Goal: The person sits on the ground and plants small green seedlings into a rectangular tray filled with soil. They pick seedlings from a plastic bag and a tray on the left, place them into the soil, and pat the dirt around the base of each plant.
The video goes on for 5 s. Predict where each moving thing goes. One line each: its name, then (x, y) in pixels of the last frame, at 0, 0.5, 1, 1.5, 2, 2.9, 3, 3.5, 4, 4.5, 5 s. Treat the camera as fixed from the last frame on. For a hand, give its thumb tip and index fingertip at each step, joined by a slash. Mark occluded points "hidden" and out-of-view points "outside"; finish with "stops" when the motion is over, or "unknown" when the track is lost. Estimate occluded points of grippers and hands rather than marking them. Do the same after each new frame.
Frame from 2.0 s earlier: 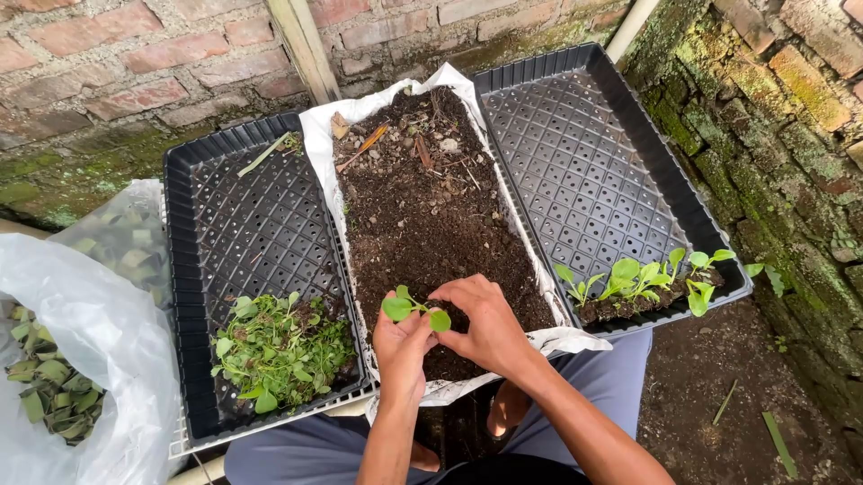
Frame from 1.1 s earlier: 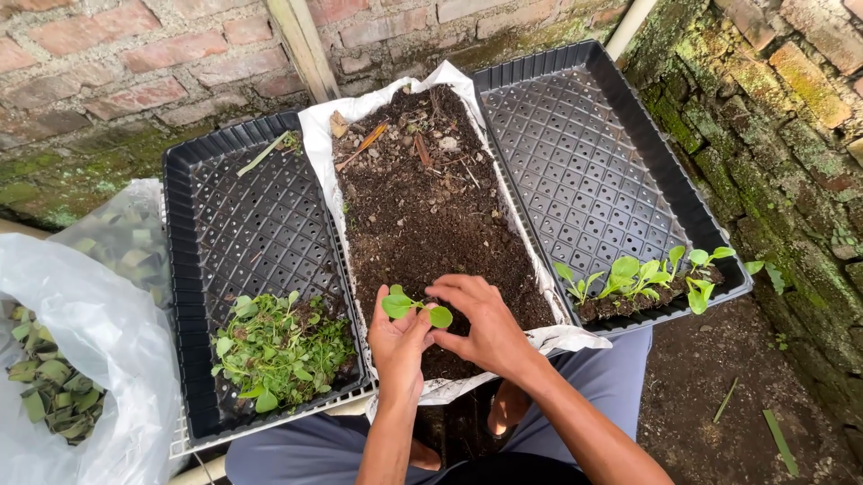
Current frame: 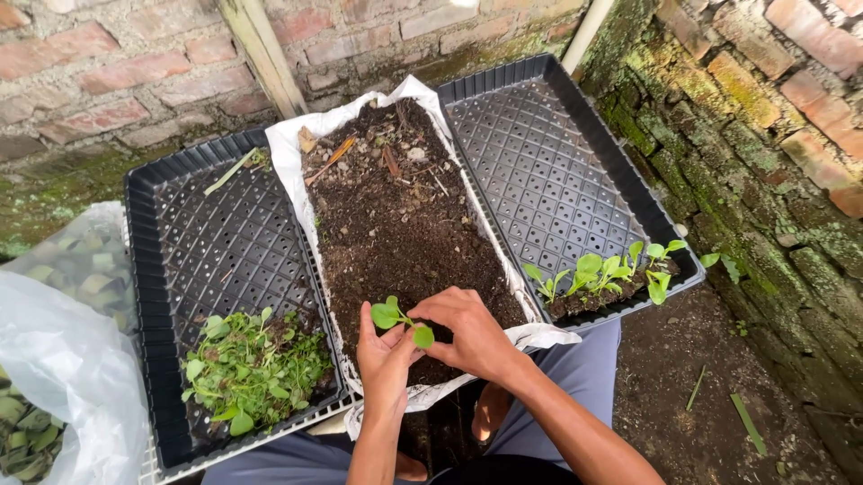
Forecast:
round-leaved seedling in leaf pot: (403, 323) (518, 244) (546, 252) (542, 259) stops
left hand: (417, 330)/(365, 307) (436, 346)/(389, 305) (443, 353)/(402, 309) (444, 354)/(406, 310) (453, 357)/(419, 312) (456, 359)/(421, 315) (455, 359)/(421, 316) (458, 361)/(422, 317) (458, 362)/(425, 318) stops
right hand: (426, 350)/(411, 315) (517, 279)/(514, 250) (564, 272)/(553, 250) (575, 263)/(565, 248) (562, 304)/(563, 285) (579, 285)/(569, 279) (586, 290)/(590, 289) (578, 297)/(568, 280) (587, 297)/(576, 309) (588, 300)/(572, 315) (557, 254)/(542, 255)

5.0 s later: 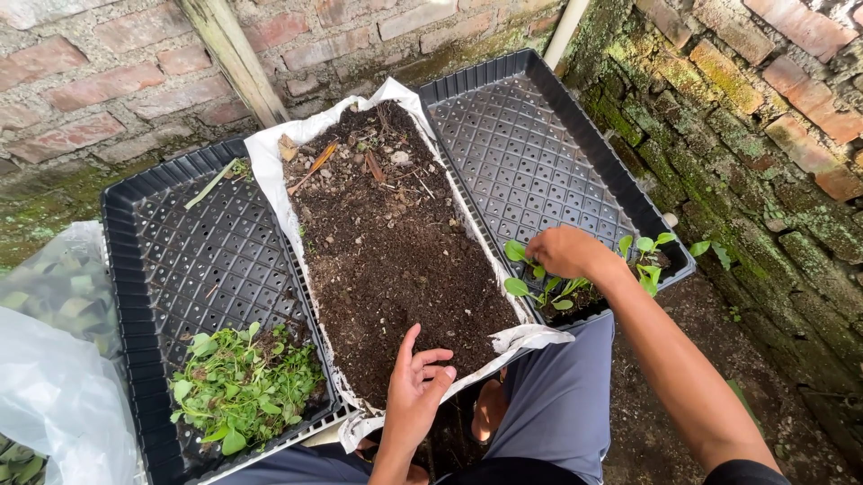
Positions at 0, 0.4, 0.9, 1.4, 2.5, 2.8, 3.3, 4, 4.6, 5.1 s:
round-leaved seedling in leaf pot: (527, 260) (532, 275) (536, 276) (531, 282) stops
left hand: (450, 372)/(416, 327) (447, 372)/(412, 329) (448, 373)/(415, 329) (421, 328)/(420, 323) (39, 442)/(24, 425) outside (32, 421)/(38, 417) outside outside (79, 347)/(65, 328)
right hand: (544, 253)/(529, 254) (547, 271)/(536, 278) (549, 274)/(548, 278) (439, 321)/(429, 306) (470, 389)/(461, 363) (461, 390)/(454, 366) (461, 401)/(450, 376) (450, 414)/(439, 389) (454, 415)/(441, 390) (462, 410)/(449, 382)

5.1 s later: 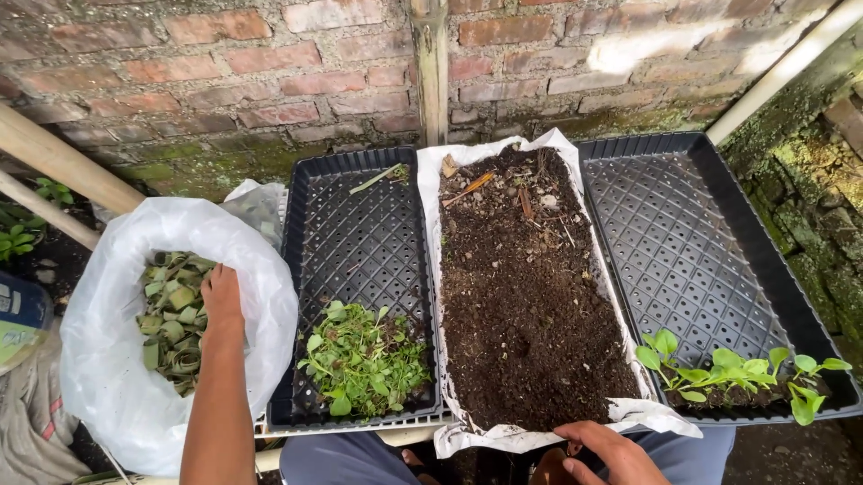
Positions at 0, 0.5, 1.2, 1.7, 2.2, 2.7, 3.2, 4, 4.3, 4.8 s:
small rolled leaf pot: hidden hidden hidden hidden hidden hidden (170, 344) (534, 429) (546, 361) (527, 353)
left hand: (246, 284)/(241, 265) (241, 300)/(232, 291) (165, 303)/(174, 305) (188, 321)/(190, 309) (177, 310)/(179, 294) (194, 346)/(199, 343) (165, 345)/(171, 340) (523, 448)/(527, 436) (524, 444)/(526, 426) (528, 472)/(531, 454)
right hand: (570, 466)/(559, 432) (561, 463)/(549, 435) (557, 470)/(545, 441) (558, 473)/(549, 445) (554, 472)/(545, 446) (551, 476)/(542, 448) (551, 472)/(542, 446) (535, 456)/(542, 419) (547, 380)/(545, 347) (528, 368)/(519, 338)

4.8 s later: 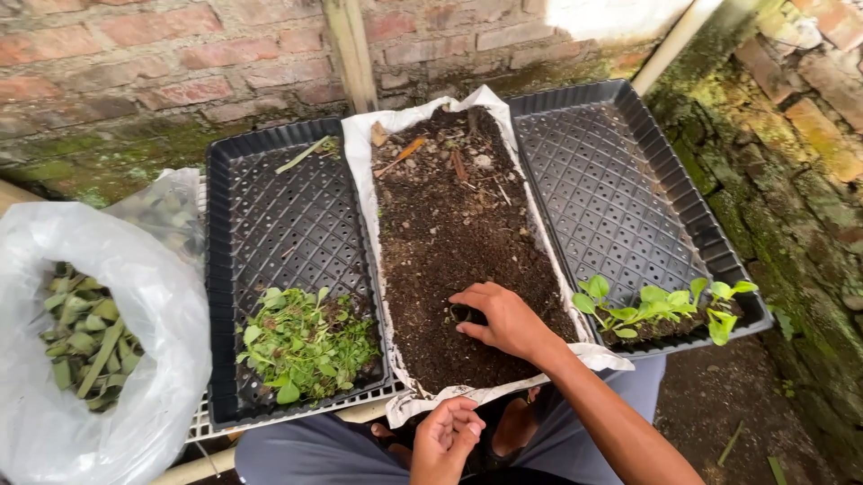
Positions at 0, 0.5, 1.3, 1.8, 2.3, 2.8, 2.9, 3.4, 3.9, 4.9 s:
pale green seedling with long root: hidden hidden (245, 348) (190, 376) (258, 350) (365, 355) (362, 350) (447, 293) (452, 283) (435, 282)
left hand: (474, 425)/(476, 409) (326, 376)/(326, 363) (253, 364)/(255, 376) (199, 372)/(199, 356) (269, 352)/(261, 346) (377, 354)/(371, 343) (377, 349)/(371, 338) (439, 289)/(443, 283) (453, 294)/(448, 291) (444, 300)/(440, 299)
right hand: (465, 328)/(454, 300) (486, 352)/(477, 323) (494, 398)/(493, 358) (484, 411)/(478, 388) (452, 404)/(443, 375) (467, 361)/(458, 349) (499, 322)/(494, 316) (491, 322)/(500, 282) (471, 344)/(476, 307) (491, 247)/(476, 264)

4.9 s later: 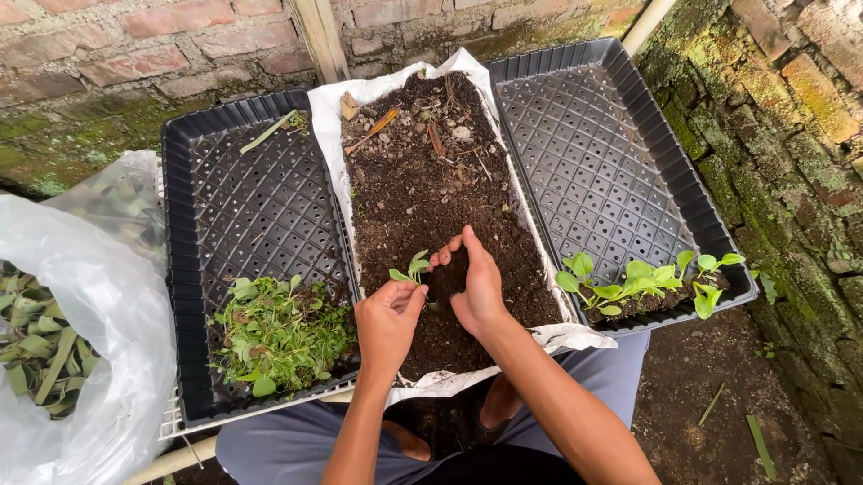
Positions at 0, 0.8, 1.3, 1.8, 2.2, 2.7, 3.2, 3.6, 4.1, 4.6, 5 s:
pale green seedling with long root: (413, 269) (413, 270) (419, 278) (416, 274) (418, 275) (418, 279) (419, 276) (414, 278) (421, 274) (430, 273) (430, 273)
right hand: (471, 231)/(455, 250) (441, 322)/(445, 282) (439, 318)/(441, 269) (466, 298)/(453, 283) (472, 297)/(449, 277) (467, 320)/(439, 294) (473, 311)/(446, 283) (469, 315)/(441, 289) (458, 327)/(457, 282) (454, 297)/(440, 277) (463, 327)/(441, 288)

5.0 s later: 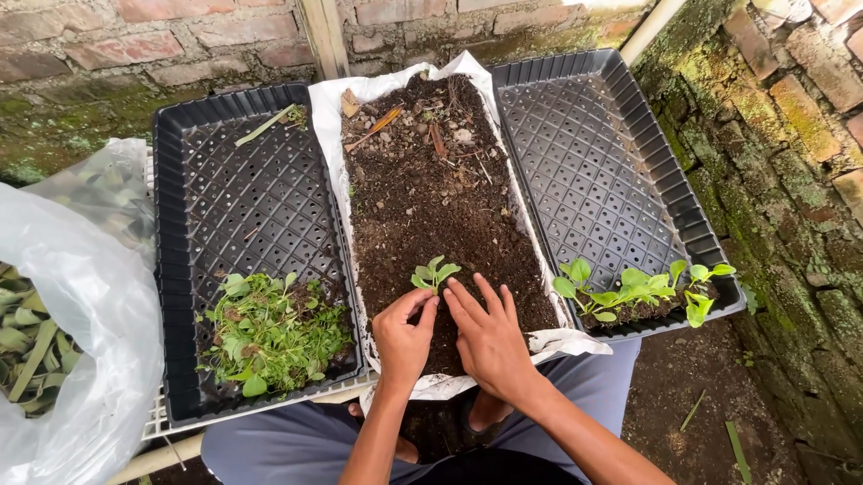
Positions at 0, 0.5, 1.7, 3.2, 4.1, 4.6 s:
small rolled leaf pot: (441, 302) (439, 305) (449, 305) (447, 323) (465, 319) (613, 247)
pale green seedling with long root: (434, 276) (439, 282) (437, 280) (426, 292) (451, 285) (607, 216)
left hand: (433, 299)/(433, 290) (432, 300)/(435, 290) (435, 307)/(435, 294) (438, 312)/(395, 281) (454, 327)/(403, 285) (433, 352)/(399, 310)
right hand: (467, 331)/(445, 292) (467, 332)/(441, 295) (449, 313)/(445, 286) (441, 333)/(446, 306) (448, 329)/(453, 302) (607, 263)/(608, 236)

